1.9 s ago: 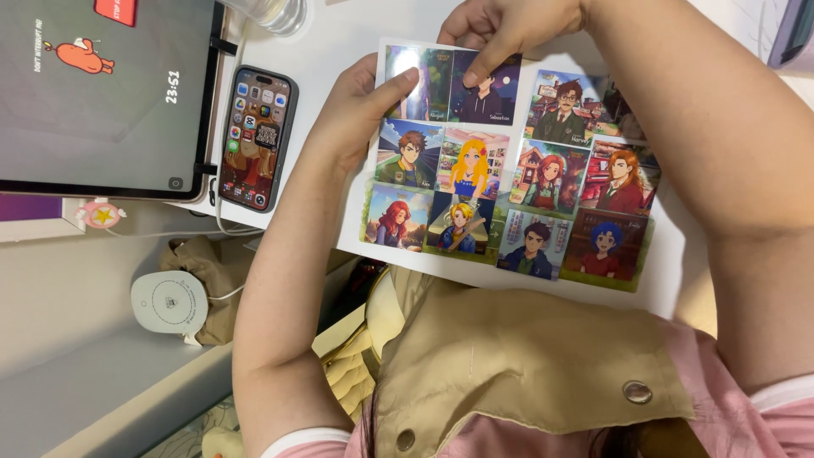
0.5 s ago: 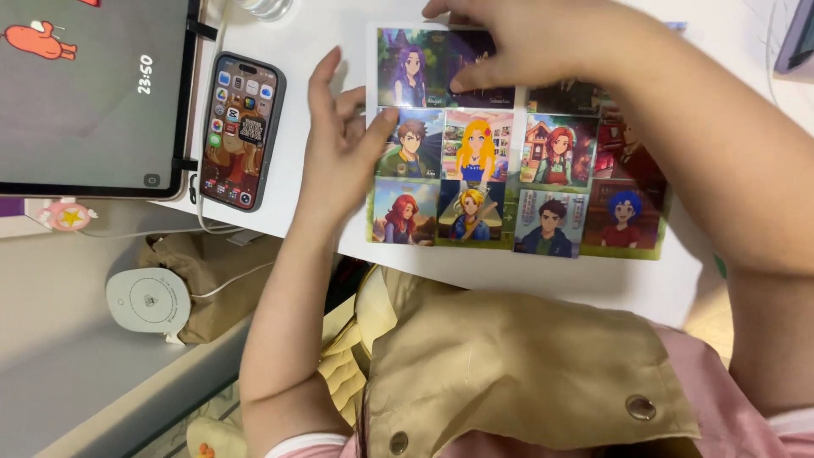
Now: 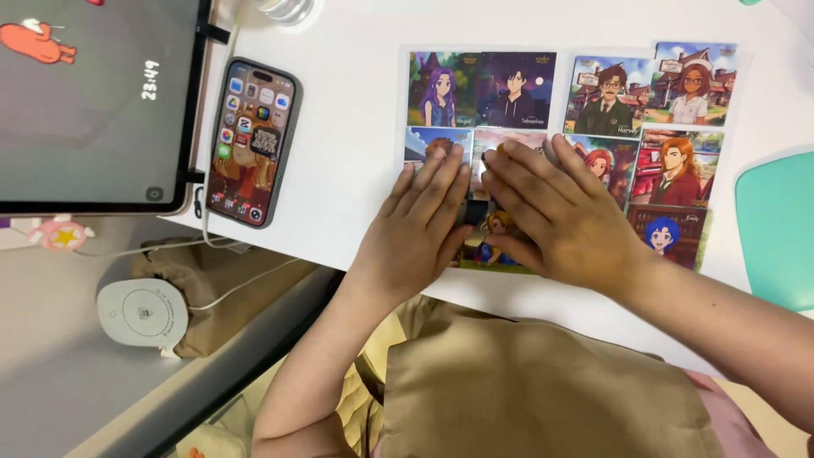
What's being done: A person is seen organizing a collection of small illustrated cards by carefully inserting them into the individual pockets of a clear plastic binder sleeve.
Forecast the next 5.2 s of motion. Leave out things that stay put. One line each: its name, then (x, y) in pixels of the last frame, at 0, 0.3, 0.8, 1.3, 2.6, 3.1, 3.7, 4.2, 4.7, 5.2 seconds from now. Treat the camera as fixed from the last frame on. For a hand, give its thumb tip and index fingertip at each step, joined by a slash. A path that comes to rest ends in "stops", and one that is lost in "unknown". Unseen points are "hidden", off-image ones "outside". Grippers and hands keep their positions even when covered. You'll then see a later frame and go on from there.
left hand: (472, 224)/(468, 167) (475, 223)/(469, 162) (477, 230)/(471, 164) (479, 226)/(471, 162) (469, 277)/(458, 221) (471, 278)/(460, 223) (483, 271)/(466, 210) (494, 218)/(474, 156) (488, 213)/(478, 153) (502, 168)/(482, 80)
right hand: (480, 235)/(483, 176) (476, 240)/(489, 166) (475, 250)/(493, 157) (478, 246)/(492, 155) (481, 244)/(476, 170) (492, 279)/(482, 218) (495, 261)/(488, 195) (485, 232)/(486, 162) (496, 230)/(496, 155) (512, 168)/(516, 90)

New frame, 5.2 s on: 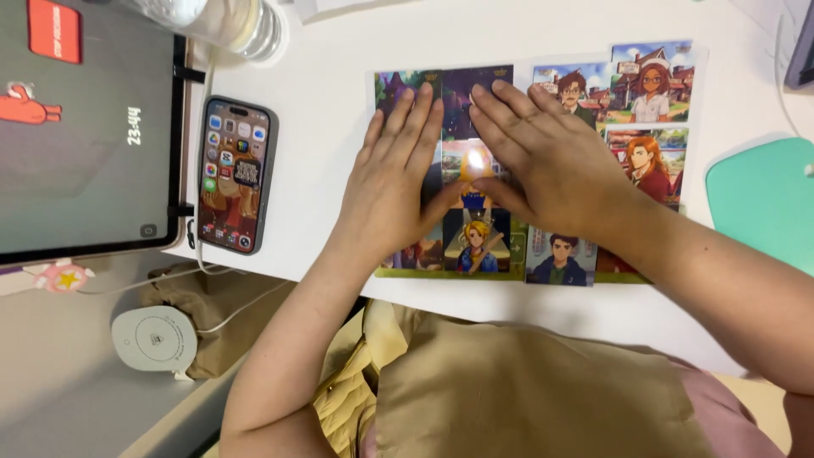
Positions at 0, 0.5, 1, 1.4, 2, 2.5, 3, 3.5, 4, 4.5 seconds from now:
left hand: (469, 184)/(438, 103) (469, 184)/(447, 102) (460, 189)/(450, 118) (453, 181)/(447, 116) (516, 231)/(532, 173) (518, 237)/(533, 176) (566, 266)/(603, 232) (562, 263)/(606, 234) (561, 263)/(607, 230) (583, 244)/(593, 181)
right hand: (475, 185)/(472, 111) (476, 188)/(472, 106) (473, 193)/(458, 129) (472, 194)/(453, 123) (573, 292)/(561, 249) (582, 288)/(575, 242) (635, 279)/(635, 239) (632, 272)/(628, 243) (631, 276)/(624, 247) (599, 254)/(627, 173)

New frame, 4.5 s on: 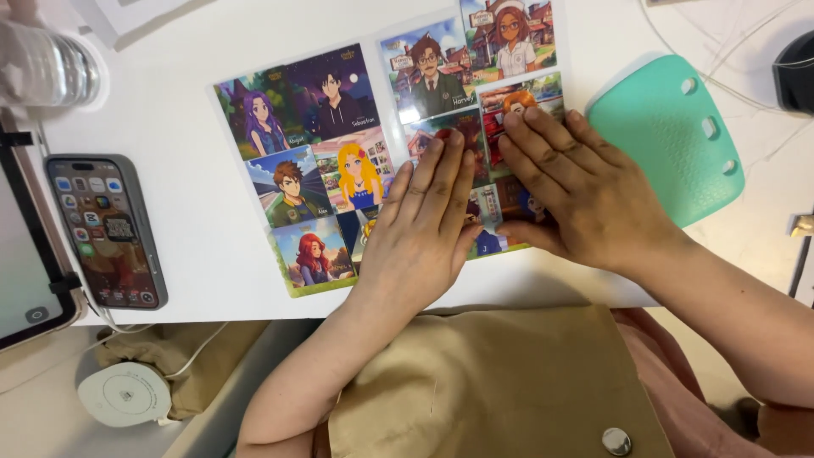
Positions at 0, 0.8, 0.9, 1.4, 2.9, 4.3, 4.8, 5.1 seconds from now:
left hand: (484, 219)/(472, 154) (473, 222)/(477, 151) (474, 223)/(476, 152) (471, 222)/(476, 151) (488, 223)/(470, 150) (486, 174)/(461, 90) (484, 174)/(467, 95) (499, 178)/(460, 75)
right hand: (495, 229)/(501, 139) (493, 232)/(498, 147) (492, 233)/(499, 148) (491, 234)/(499, 150) (502, 174)/(481, 106) (484, 120)/(485, 47) (488, 114)/(485, 50) (487, 118)/(487, 58)

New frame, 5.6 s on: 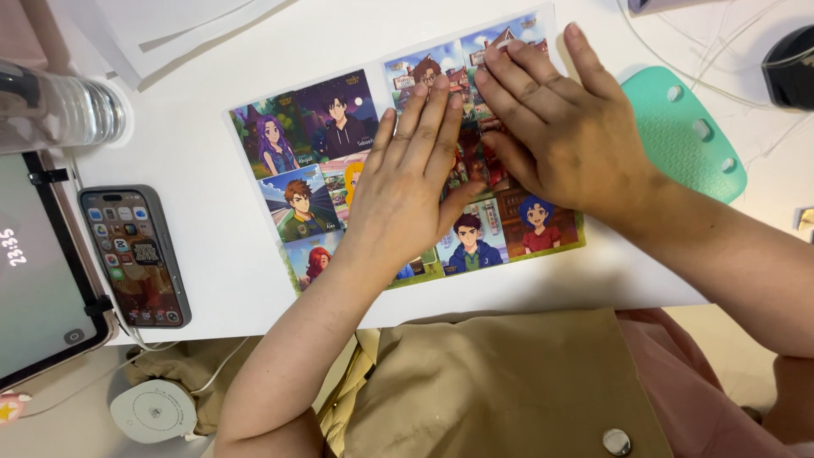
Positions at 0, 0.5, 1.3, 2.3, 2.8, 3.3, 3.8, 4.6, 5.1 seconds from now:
left hand: (485, 178)/(456, 99) (436, 157)/(448, 106) (445, 171)/(461, 119) (448, 174)/(466, 122) (447, 172)/(463, 117) (450, 168)/(458, 113) (452, 181)/(453, 109) (479, 208)/(466, 117) (480, 213)/(468, 117)
right hand: (484, 126)/(476, 73) (454, 227)/(442, 173) (485, 225)/(492, 145) (486, 219)/(493, 148) (487, 232)/(482, 165) (484, 271)/(458, 238) (492, 248)/(475, 170) (481, 176)/(484, 95) (476, 176)/(488, 94)

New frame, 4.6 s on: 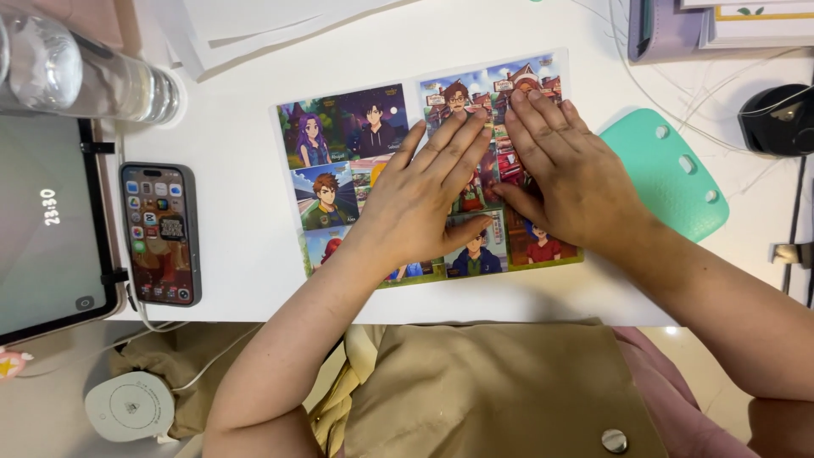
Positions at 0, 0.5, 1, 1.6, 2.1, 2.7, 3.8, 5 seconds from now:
left hand: (491, 216)/(489, 133) (491, 221)/(491, 133) (495, 222)/(472, 121) (496, 222)/(474, 121) (497, 223)/(475, 124) (500, 224)/(485, 124) (498, 228)/(479, 120) (449, 169)/(457, 105)
right hand: (496, 188)/(506, 117) (492, 187)/(509, 115) (489, 186)/(515, 105) (490, 186)/(517, 104) (492, 184)/(511, 105) (508, 208)/(522, 129) (513, 228)/(529, 156) (465, 245)/(458, 179)

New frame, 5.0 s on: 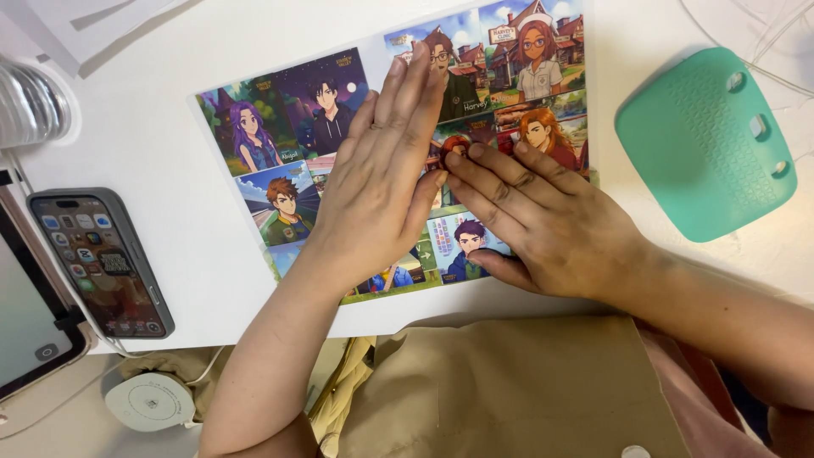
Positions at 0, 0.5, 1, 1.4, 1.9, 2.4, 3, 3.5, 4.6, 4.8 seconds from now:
left hand: (437, 163)/(439, 82) (455, 171)/(467, 103) (467, 177)/(483, 112) (455, 171)/(464, 98) (480, 191)/(469, 106) (480, 204)/(485, 123) (494, 296)/(500, 235) (328, 330)/(244, 295) (396, 236)/(360, 178) (402, 233)/(366, 172)
right hand: (464, 254)/(449, 177) (518, 202)/(523, 128) (526, 187)/(526, 124) (511, 295)/(490, 252) (487, 287)/(470, 237) (515, 281)/(508, 234) (543, 266)/(543, 227) (424, 135)/(397, 81) (398, 205)/(390, 114) (399, 204)/(392, 115)

